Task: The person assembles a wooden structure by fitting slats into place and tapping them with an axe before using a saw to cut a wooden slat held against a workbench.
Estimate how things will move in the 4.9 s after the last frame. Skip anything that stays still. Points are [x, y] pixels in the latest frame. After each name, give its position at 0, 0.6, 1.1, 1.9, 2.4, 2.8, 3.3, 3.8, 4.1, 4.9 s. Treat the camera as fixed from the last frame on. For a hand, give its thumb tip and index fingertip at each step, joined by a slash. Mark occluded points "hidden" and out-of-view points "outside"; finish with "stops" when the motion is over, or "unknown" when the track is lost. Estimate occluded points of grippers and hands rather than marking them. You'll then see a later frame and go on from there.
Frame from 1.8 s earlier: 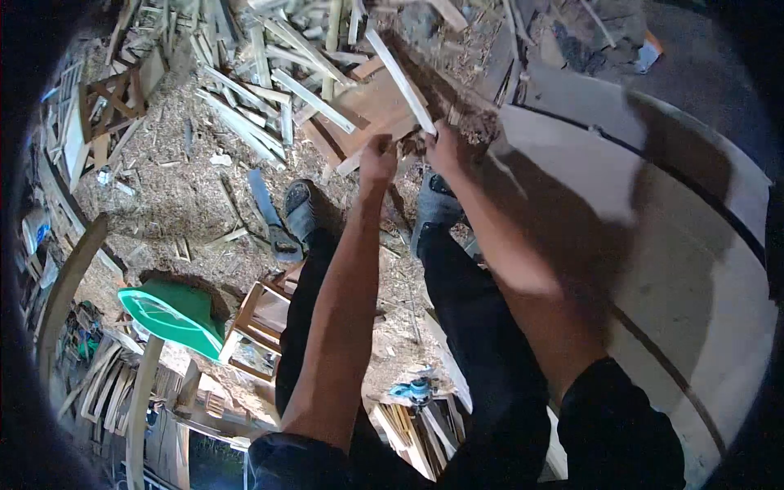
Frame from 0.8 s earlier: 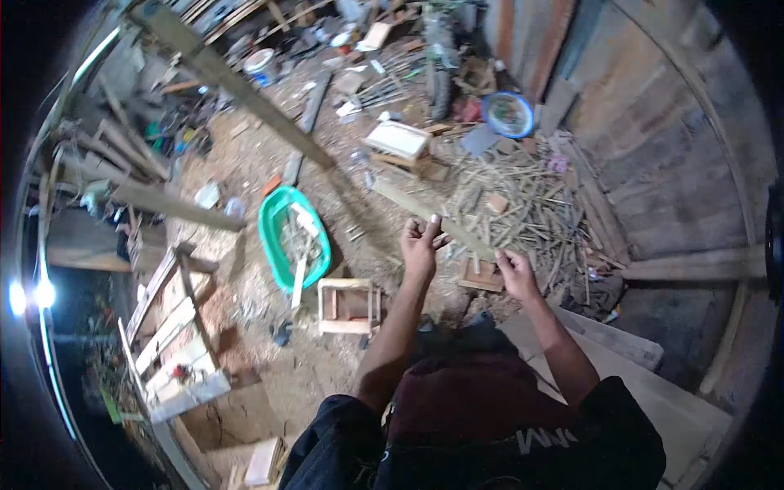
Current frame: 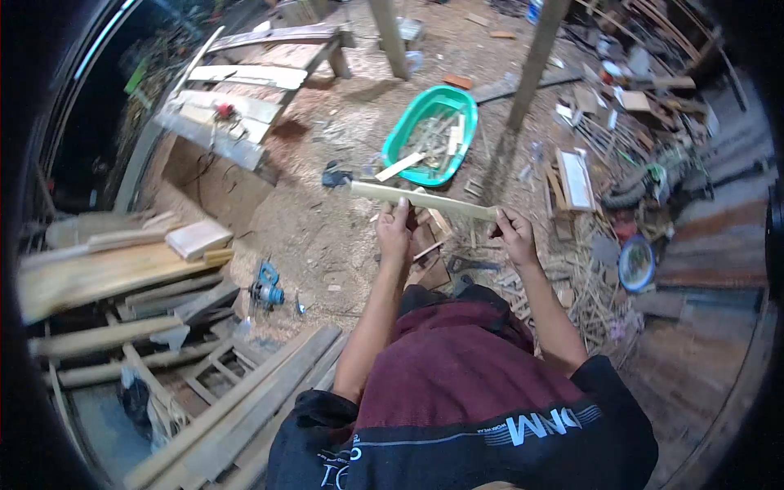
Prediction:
pale wooden slat: [424, 201] [426, 178] [426, 231] [465, 259] [472, 261] [433, 228] [378, 209] [389, 209] [397, 207] [401, 207]
hand saw with dark handle: [474, 263] [474, 263] [474, 263] [475, 266] [477, 272] [463, 252] [411, 237] [408, 237] [417, 231] [417, 231]
left hand: [403, 199]/[406, 192] [418, 168]/[423, 166] [429, 230]/[430, 234] [462, 262]/[462, 258] [471, 266]/[469, 265] [432, 230]/[438, 227] [378, 207]/[381, 207] [388, 208]/[391, 207] [397, 205]/[400, 205] [411, 193]/[414, 193]
right hand: [498, 210]/[487, 213] [482, 192]/[479, 194] [453, 266]/[454, 267] [457, 269]/[460, 272] [471, 275]/[475, 279] [440, 265]/[450, 271] [392, 236]/[393, 239] [398, 240]/[406, 246] [395, 211]/[399, 213] [399, 207]/[400, 208]

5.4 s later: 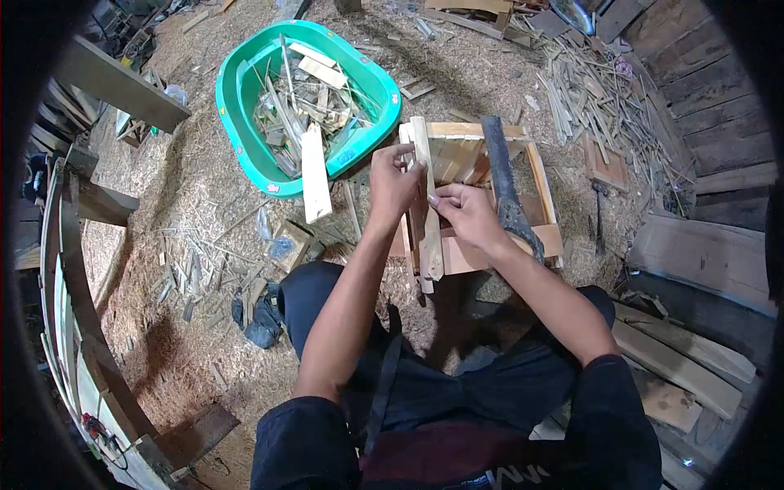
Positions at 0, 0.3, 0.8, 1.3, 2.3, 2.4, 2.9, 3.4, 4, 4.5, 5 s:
left hand: [422, 163]/[409, 149] [422, 160]/[408, 149] [418, 159]/[402, 148] [420, 164]/[405, 150] [408, 148]/[401, 141] [410, 150]/[402, 142] [419, 156]/[403, 144] [420, 158]/[406, 145] [416, 157]/[404, 142] [416, 158]/[404, 142] [415, 163]/[403, 143]
right hand: [430, 198]/[430, 199] [433, 199]/[428, 196] [429, 198]/[427, 199] [428, 199]/[428, 196] [436, 189]/[434, 189] [433, 192]/[432, 191] [431, 198]/[427, 197] [429, 198]/[427, 194] [429, 200]/[424, 189] [428, 201]/[425, 188] [429, 198]/[430, 178]

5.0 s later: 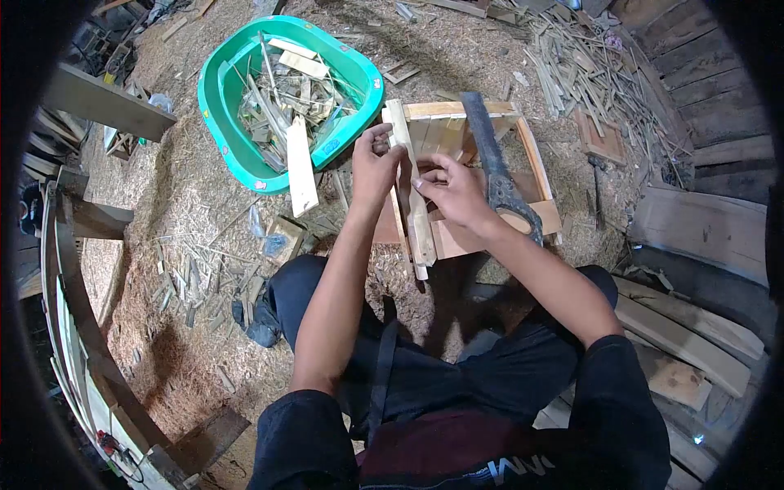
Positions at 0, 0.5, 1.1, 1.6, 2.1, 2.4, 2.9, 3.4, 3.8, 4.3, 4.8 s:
pale wooden slat: [412, 183] [411, 183] [411, 183] [411, 183] [411, 181] [413, 179] [433, 166] [431, 171] [415, 181] stops
right hand: [416, 181]/[416, 161] [414, 181]/[414, 169] [415, 180]/[414, 166] [414, 181]/[413, 167] [415, 179]/[412, 166] [416, 178]/[413, 166] [438, 164]/[437, 153] [426, 171]/[430, 158] [419, 176]/[417, 169] [408, 194]/[415, 159] [409, 186]/[412, 158]

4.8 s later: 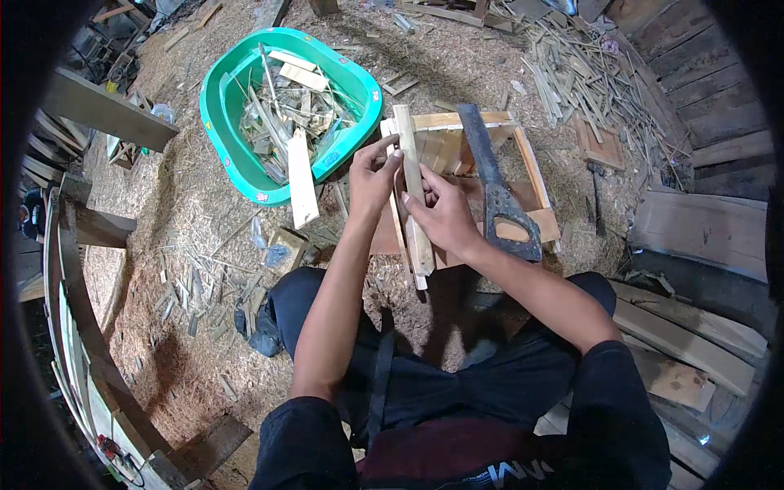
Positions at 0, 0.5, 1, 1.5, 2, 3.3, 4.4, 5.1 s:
pale wooden slat: [414, 190] [428, 172] [408, 185] [422, 184] [426, 186] [415, 189] [408, 175] [471, 147]
left hand: [399, 156]/[396, 139] [380, 142]/[379, 136] [394, 143]/[401, 137] [429, 145]/[434, 137] [432, 142]/[438, 133] [402, 142]/[396, 145] [379, 135]/[387, 135] [352, 135]/[368, 142]
right hand: [407, 197]/[410, 170] [434, 170]/[418, 175] [418, 187]/[409, 192] [469, 163]/[465, 161] [479, 161]/[478, 157] [427, 209]/[424, 207] [423, 198]/[420, 195] [544, 90]/[528, 106]

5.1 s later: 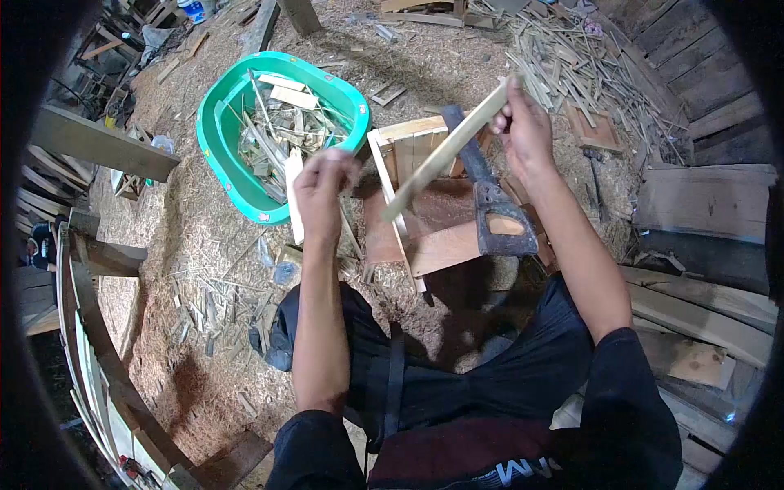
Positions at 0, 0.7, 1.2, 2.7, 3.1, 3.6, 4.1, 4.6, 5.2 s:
pale wooden slat: [451, 147] [393, 170] [399, 182] [405, 203] stops
left hand: [333, 150]/[350, 155] [396, 167]/[401, 174] [395, 176]/[390, 172] [399, 184]/[395, 189] [401, 185]/[394, 189] [392, 189]/[381, 191] [396, 190]/[386, 183] stops
right hand: [515, 81]/[503, 99] [408, 193]/[406, 193] [412, 213]/[413, 209] [420, 236]/[420, 231] [422, 233]/[426, 228] [406, 237]/[413, 199] stops

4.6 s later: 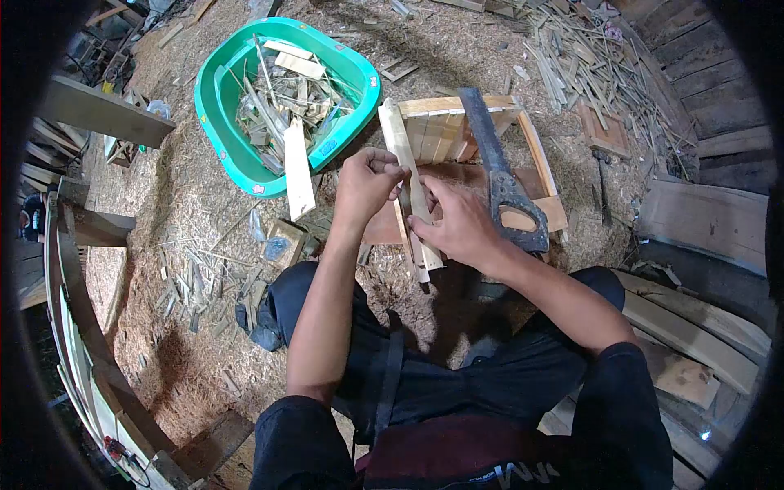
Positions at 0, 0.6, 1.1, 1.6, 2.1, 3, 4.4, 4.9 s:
left hand: [407, 171]/[395, 164] [408, 169]/[396, 163] [410, 170]/[392, 138] [408, 171]/[392, 137] [408, 172]/[392, 137] [411, 171]/[392, 137] [411, 167]/[393, 140] [407, 163]/[393, 149]
right hand: [415, 220]/[424, 182] [415, 218]/[421, 184] [421, 211]/[422, 187] [424, 204]/[421, 191] [422, 206]/[420, 195] [424, 204]/[421, 197] [426, 204]/[421, 198] [420, 198]/[417, 195]

